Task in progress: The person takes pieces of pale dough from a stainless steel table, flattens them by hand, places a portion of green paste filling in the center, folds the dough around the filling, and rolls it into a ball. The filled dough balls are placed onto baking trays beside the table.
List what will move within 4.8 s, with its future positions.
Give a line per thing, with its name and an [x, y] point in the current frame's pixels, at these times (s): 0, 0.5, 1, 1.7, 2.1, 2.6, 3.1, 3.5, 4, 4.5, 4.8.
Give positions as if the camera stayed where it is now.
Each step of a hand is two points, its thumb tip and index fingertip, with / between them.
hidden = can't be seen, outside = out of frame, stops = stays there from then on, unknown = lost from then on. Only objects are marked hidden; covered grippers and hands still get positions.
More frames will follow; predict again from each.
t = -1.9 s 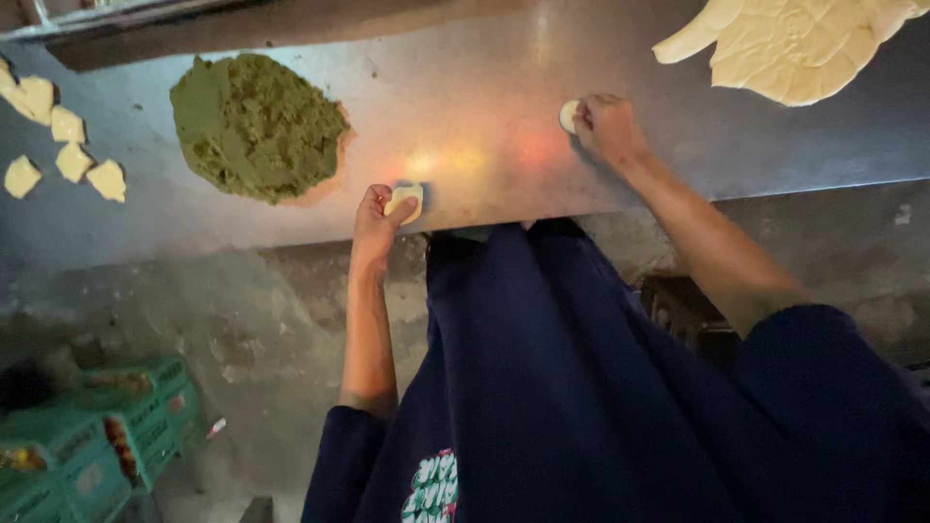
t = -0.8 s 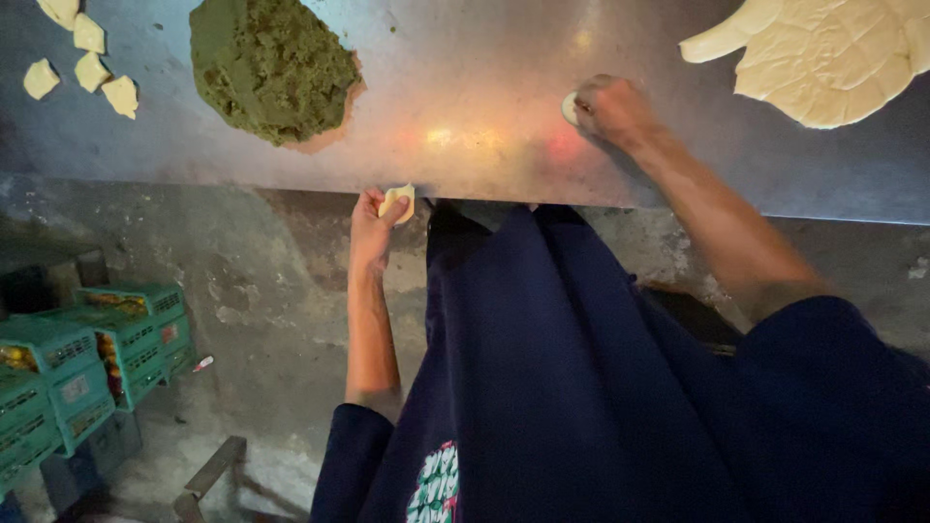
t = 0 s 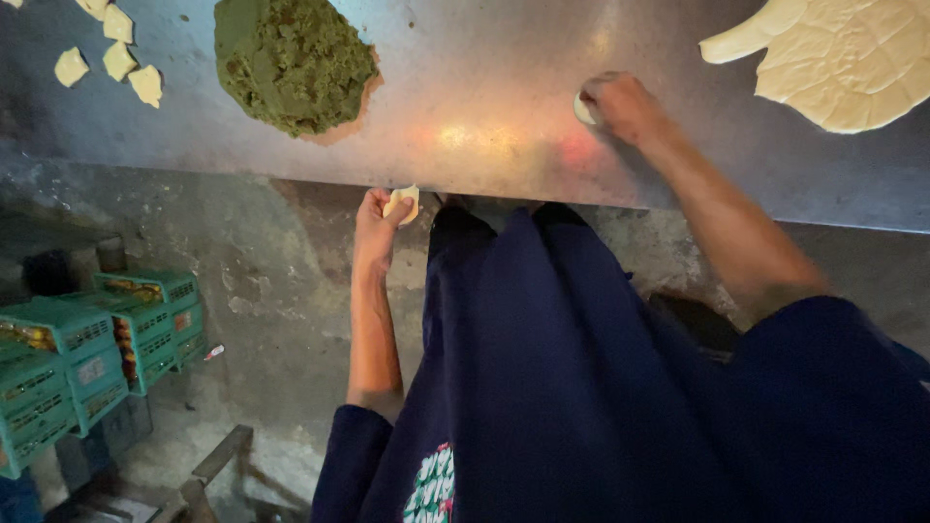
round pale dough ball: [584, 108] [587, 107] [568, 118] [235, 0] outside hidden hidden hidden hidden hidden hidden
pale dough piece: [403, 203] [380, 192] [362, 156] [274, 56] [321, 21] [308, 137] [253, 135] [246, 80] [261, 94] [268, 71] [278, 63]
green paste portion: hidden hidden hidden hidden hidden hidden hidden [401, 66] [413, 5] [360, 24] [341, 6]
left hand: [407, 200]/[391, 198] [370, 183]/[375, 168] [347, 135]/[360, 131] [246, 44]/[251, 10] outside [287, 120]/[304, 109] [223, 106]/[252, 127] [223, 72]/[247, 61] [237, 62]/[265, 83] [241, 50]/[272, 54] [266, 52]/[283, 42]
right hand: [588, 106]/[582, 97] [562, 62]/[561, 35] [577, 123]/[565, 102] outside outside unknown

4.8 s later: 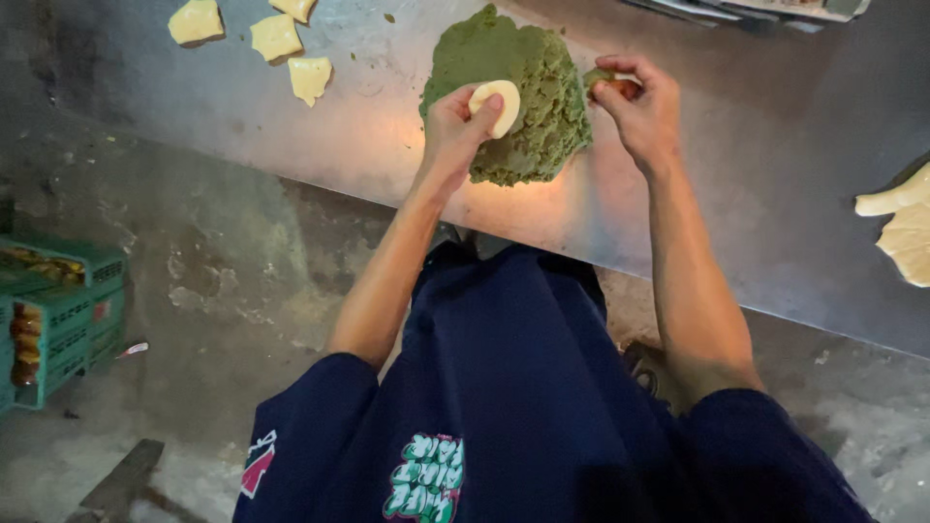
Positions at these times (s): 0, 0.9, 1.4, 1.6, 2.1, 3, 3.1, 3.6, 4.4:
pale dough piece: [497, 108] [521, 104] [511, 100] [551, 106] [702, 175] [681, 200] [674, 202] [783, 277] [768, 246]
green paste portion: [600, 81] [532, 106] [511, 101] [554, 106] hidden hidden hidden hidden hidden
left hand: [500, 97]/[505, 86] [525, 104]/[525, 82] [506, 99]/[509, 75] [552, 114]/[555, 85] [689, 175]/[705, 145] [679, 194]/[689, 187] [667, 199]/[682, 168] [807, 195]/[814, 173] [654, 219]/[655, 205]
right hand: [598, 85]/[607, 60] [540, 107]/[540, 93] [560, 82]/[568, 71] [577, 111]/[578, 86] [713, 189]/[723, 177] [683, 207]/[687, 197] [679, 208]/[681, 195] [780, 273]/[786, 270] [768, 258]/[771, 245]

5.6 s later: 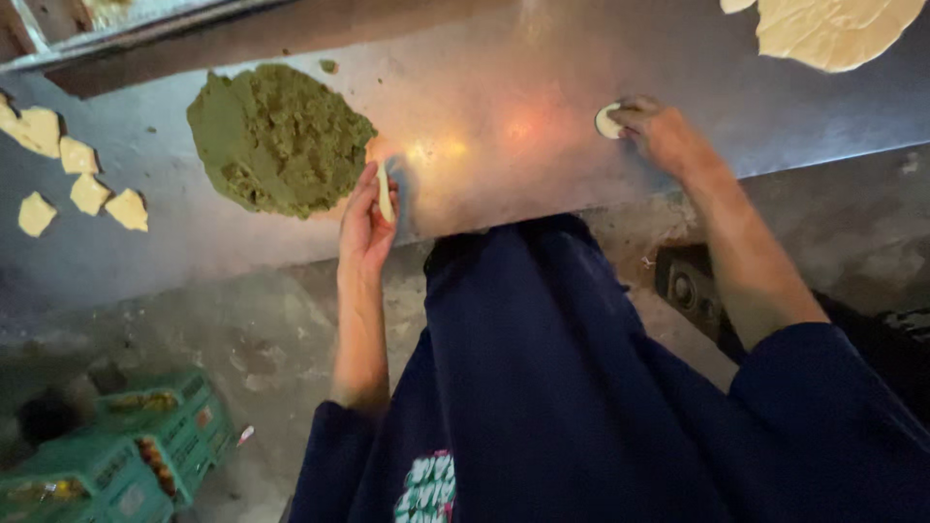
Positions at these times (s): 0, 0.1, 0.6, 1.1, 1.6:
pale dough piece: [609, 121] [608, 122] [611, 114] [582, 97] [551, 79]
pale dough piece: [385, 192] [397, 195] [403, 215] [379, 230] [353, 228]
left hand: [374, 184]/[375, 164] [385, 184]/[387, 164] [385, 203]/[396, 178] [365, 214]/[378, 198] [344, 219]/[351, 194]
right hand: [625, 130]/[611, 114] [628, 134]/[606, 118] [610, 90]/[612, 65] [576, 94]/[585, 69] [529, 87]/[524, 50]

